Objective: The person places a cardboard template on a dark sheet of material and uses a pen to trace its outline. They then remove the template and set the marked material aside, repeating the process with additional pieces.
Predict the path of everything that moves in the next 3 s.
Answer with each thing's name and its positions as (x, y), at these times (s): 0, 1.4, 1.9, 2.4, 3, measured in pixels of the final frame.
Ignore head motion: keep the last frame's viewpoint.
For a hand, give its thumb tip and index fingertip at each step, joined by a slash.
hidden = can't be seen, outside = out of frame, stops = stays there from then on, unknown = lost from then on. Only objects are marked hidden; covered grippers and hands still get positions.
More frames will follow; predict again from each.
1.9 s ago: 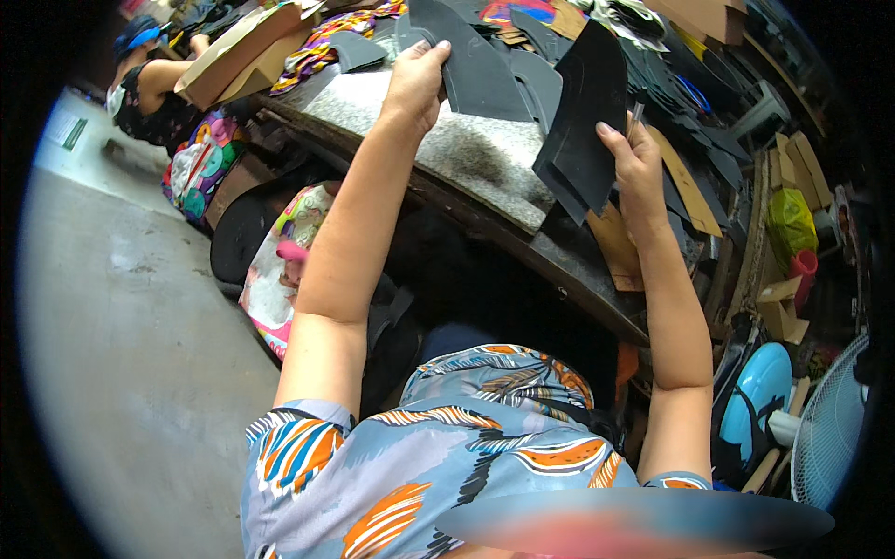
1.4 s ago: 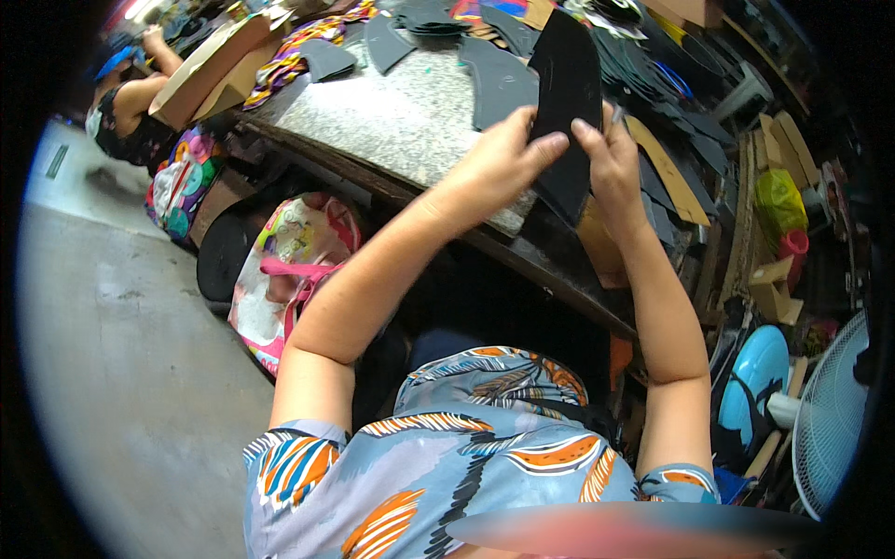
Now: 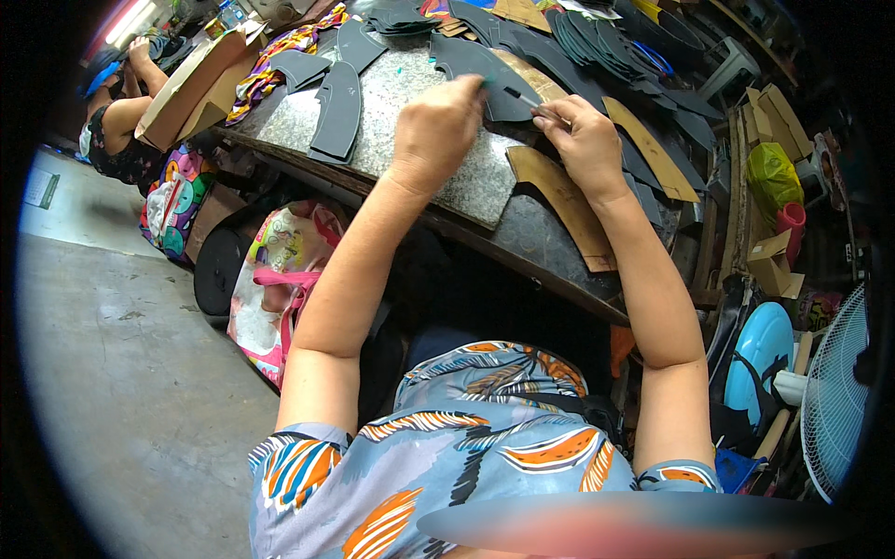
silver marking pen: (529, 102) (546, 104) (553, 106) stops
curved brown cardboard template: (531, 77) (505, 93) (517, 77) stops
curved dark grey material piece: (475, 67) (411, 73) (420, 69) (451, 80) (403, 82)
left hand: (483, 100)/(475, 83) (408, 101)/(412, 77) (407, 98)/(410, 70) (445, 128)/(462, 104) (410, 122)/(417, 96)
right hand: (541, 120)/(544, 113) (548, 115)/(544, 94) (558, 117)/(562, 104) stops

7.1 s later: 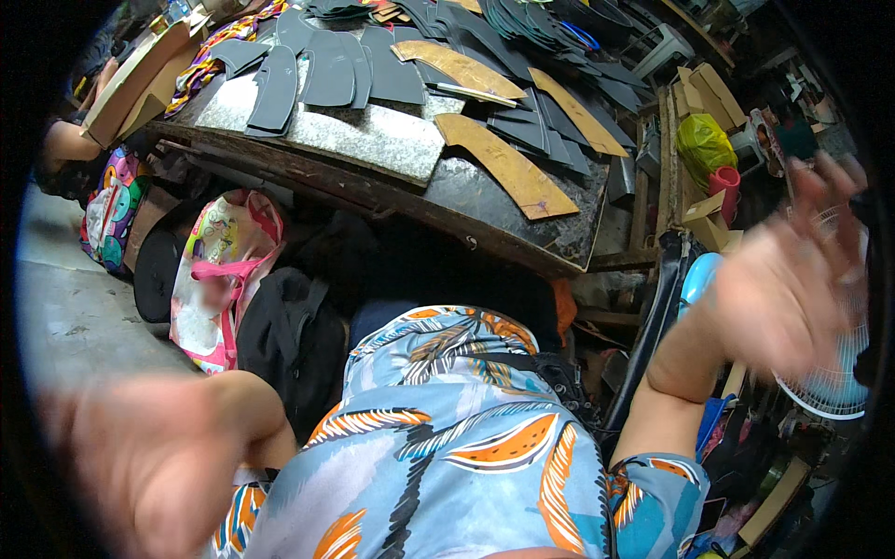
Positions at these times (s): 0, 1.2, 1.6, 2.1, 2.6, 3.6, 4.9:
silver marking pen: (473, 94) (473, 94) (473, 94) (473, 94) (473, 94) (461, 77) (448, 93)
left hand: (120, 465)/(91, 412) (421, 266)/(418, 262) (427, 270)/(425, 268) (433, 273)/(426, 270) (461, 259)/(457, 248) (417, 102)/(406, 90) (419, 106)/(407, 89)
right hand: (751, 259)/(760, 168) (551, 163)/(541, 120) (545, 166)/(537, 128) (547, 165)/(540, 130) (535, 165)/(536, 131) (484, 96)/(479, 77) (479, 97)/(481, 89)

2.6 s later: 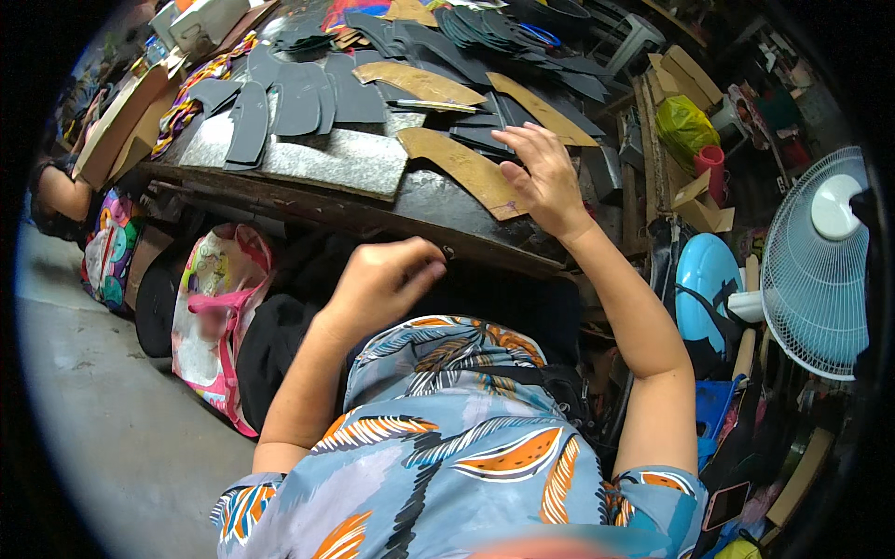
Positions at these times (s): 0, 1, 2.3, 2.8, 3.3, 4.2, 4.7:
silver marking pen: (434, 105) (422, 92) (408, 108) (423, 104) (413, 85) (428, 84) (486, 40)
curved brown cardboard template: (420, 82) (406, 70) (406, 73) (415, 103) (433, 119) stops
curved dark grey material piece: hidden hidden hidden hidden (436, 46) (394, 105) (381, 110)
left hand: (437, 269)/(432, 258) (382, 121)/(371, 111) (385, 125)/(372, 110) (385, 129)/(373, 108) (386, 133)/(374, 113) (377, 123)/(356, 118) (360, 115)/(353, 119)
right hand: (500, 167)/(500, 134) (447, 107)/(440, 89) (439, 108)/(440, 99) (443, 108)/(437, 85) (445, 80)/(435, 67) (429, 102)/(437, 105) (465, 66)/(466, 71)

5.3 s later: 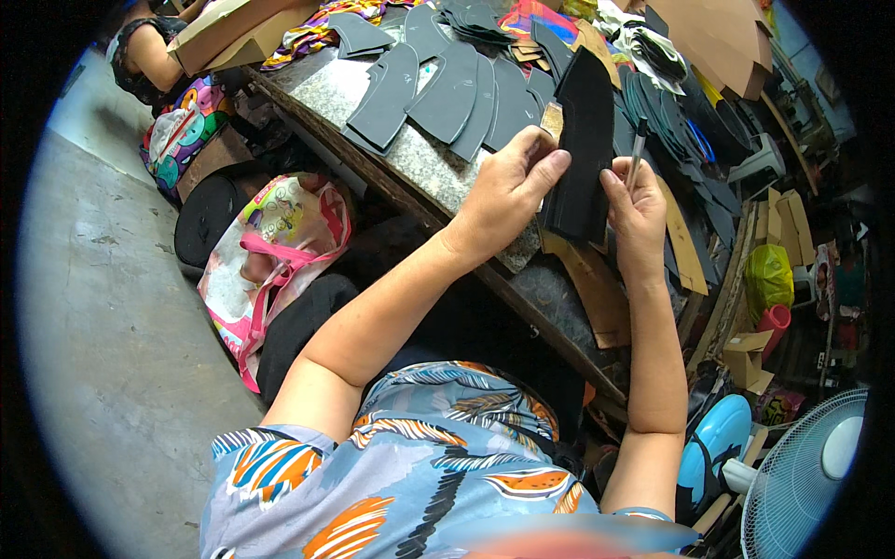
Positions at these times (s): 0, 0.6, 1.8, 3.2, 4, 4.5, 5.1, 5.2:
silver marking pen: (636, 154) (612, 177) (682, 153) (704, 167) (706, 169) (702, 165) (697, 165) (694, 164)
curved brown cardboard template: (552, 123) (552, 123) (647, 159) (657, 145) (657, 149) (651, 143) stops
curved brown cardboard template: hidden hidden (566, 150) (642, 84) (641, 90) (630, 86) (625, 86) (620, 88)
curved dark grey material piece: (583, 143) (379, 96) (394, 87) (394, 87) hidden hidden hidden hidden
curved dark grey material piece: hidden hidden (576, 118) (573, 127) (531, 36) (384, 88) (376, 65) (376, 74)
left hand: (568, 170)/(557, 157) (377, 82)/(349, 56) (569, 209)/(592, 185) (573, 174)/(585, 147) (470, 12)/outside (348, 124)/(358, 109) (403, 79)/(375, 54) (403, 77)/(372, 52)
right hand: (603, 171)/(604, 171) (597, 177)/(610, 168) (662, 165)/(661, 153) (669, 163)/(670, 144) (673, 164)/(674, 144) (667, 163)/(668, 143) stops

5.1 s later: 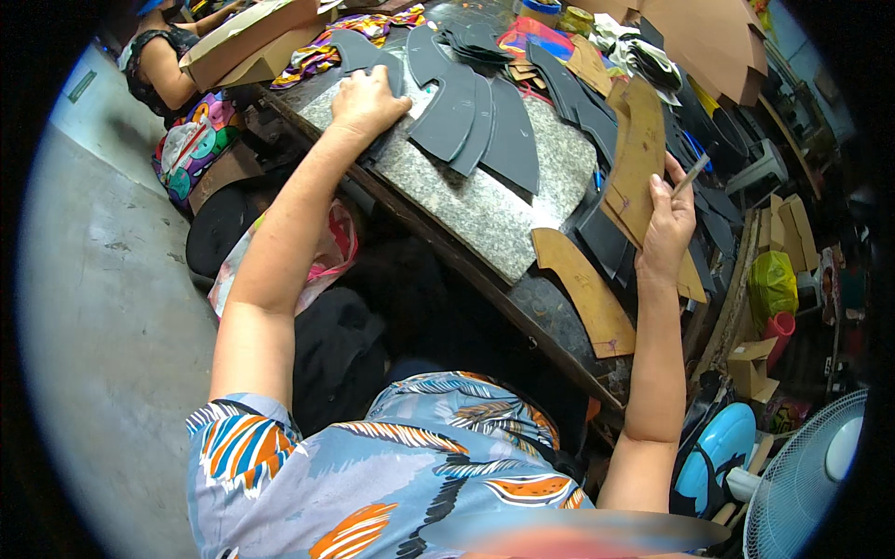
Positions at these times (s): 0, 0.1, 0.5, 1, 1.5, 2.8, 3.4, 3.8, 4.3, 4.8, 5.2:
silver marking pen: (689, 175) (687, 174) (685, 170) (680, 170) (694, 180) (641, 69) (642, 125) (627, 149) (652, 142) (657, 147) (679, 150)
curved brown cardboard template: (639, 157) (638, 155) (636, 159) (627, 159) (646, 163) (608, 77) stops
curved brown cardboard template: (618, 101) (614, 102) (613, 99) (593, 125) (593, 136) (585, 59) stops
curved dark grey material piece: (594, 123) (594, 123) (594, 123) (594, 123) (594, 123) (594, 123) (606, 127) (610, 121) (544, 113) (376, 100) (381, 85)
left hand: (406, 100)/(380, 75) (407, 97)/(377, 73) (401, 101)/(375, 61) (600, 164)/(599, 152) (593, 147)/(593, 140) (620, 221)/(609, 214) (613, 183)/(606, 122) (579, 148)/(587, 112) (506, 121)/(513, 86) (359, 119)/(342, 113) (390, 123)/(353, 96)
right hand: (657, 174)/(658, 152) (654, 174)/(656, 152) (653, 173)/(654, 153) (647, 173)/(642, 161) (659, 178)/(654, 167) (634, 69)/(630, 67) (633, 146)/(634, 149) (605, 159)/(595, 152) (626, 157)/(611, 148) (630, 156)/(616, 151) (654, 151)/(641, 140)

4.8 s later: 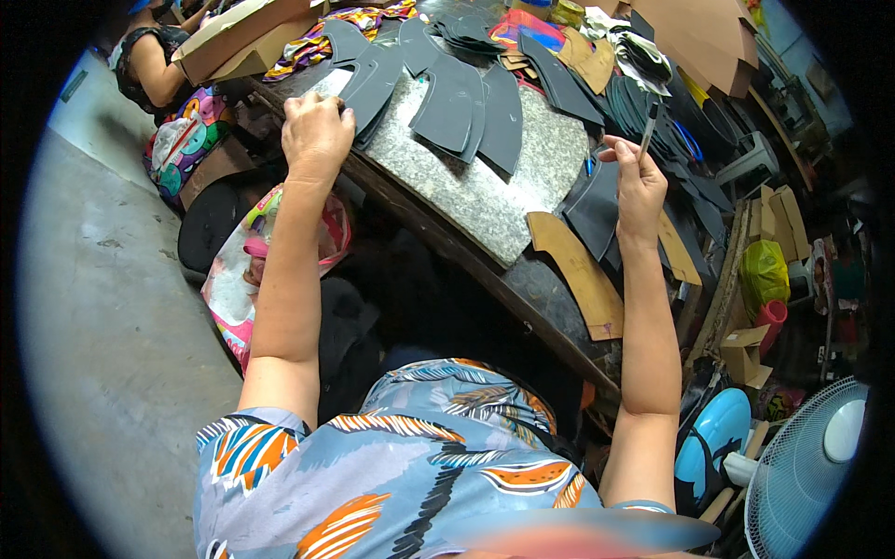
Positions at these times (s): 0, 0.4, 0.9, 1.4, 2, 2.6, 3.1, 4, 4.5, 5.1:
silver marking pen: (647, 134) (669, 138) (622, 176) (649, 161) (640, 147) (679, 141) (654, 137) (610, 137) (623, 143) (617, 138)
curved dark grey material piece: (593, 207) (593, 207) (601, 203) (615, 186) (554, 126) (554, 133) (560, 150) (558, 152) (565, 161) (562, 152)
curved dark grey material piece: hidden hidden hidden (586, 233) (586, 233) (631, 182) (610, 184) (584, 183) (602, 190) (594, 190)
left hand: (352, 109)/(335, 103) (383, 112)/(346, 86) (569, 212)/(581, 185) (580, 220)/(586, 181) (550, 151)/(548, 131) (535, 156)/(544, 134) (537, 142)/(541, 137) (543, 155)/(546, 143) (549, 168)/(557, 140) (538, 156)/(557, 146)
right hand: (621, 143)/(607, 138) (644, 138)/(632, 127) (621, 188)/(637, 192) (628, 173)/(638, 172) (633, 163)/(637, 169) (654, 150)/(654, 149) (628, 149)/(629, 149) (590, 158)/(588, 162) stops

